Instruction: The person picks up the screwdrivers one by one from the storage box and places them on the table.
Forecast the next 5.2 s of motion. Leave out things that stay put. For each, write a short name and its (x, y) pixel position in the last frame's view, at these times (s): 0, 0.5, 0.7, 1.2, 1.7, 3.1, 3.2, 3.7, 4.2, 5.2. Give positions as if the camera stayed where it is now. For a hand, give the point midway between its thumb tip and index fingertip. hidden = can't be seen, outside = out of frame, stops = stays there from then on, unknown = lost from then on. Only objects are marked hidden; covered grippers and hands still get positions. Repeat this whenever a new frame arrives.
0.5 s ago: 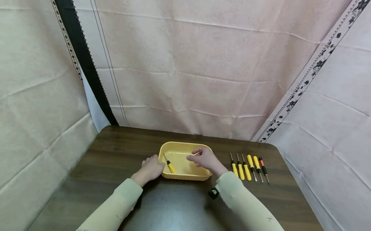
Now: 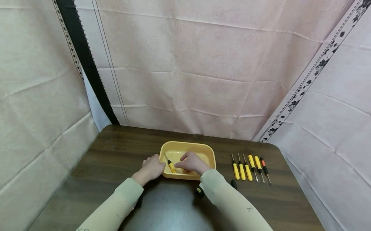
yellow-handled screwdriver: (170, 164) (170, 164) (171, 163) (176, 162) (176, 161) (181, 156) (186, 153) (213, 154) (238, 171) (247, 198)
right hand: (177, 164) (174, 170) (176, 170) (179, 169) (178, 168) (185, 163) (189, 159) (212, 158) (236, 174) (247, 202)

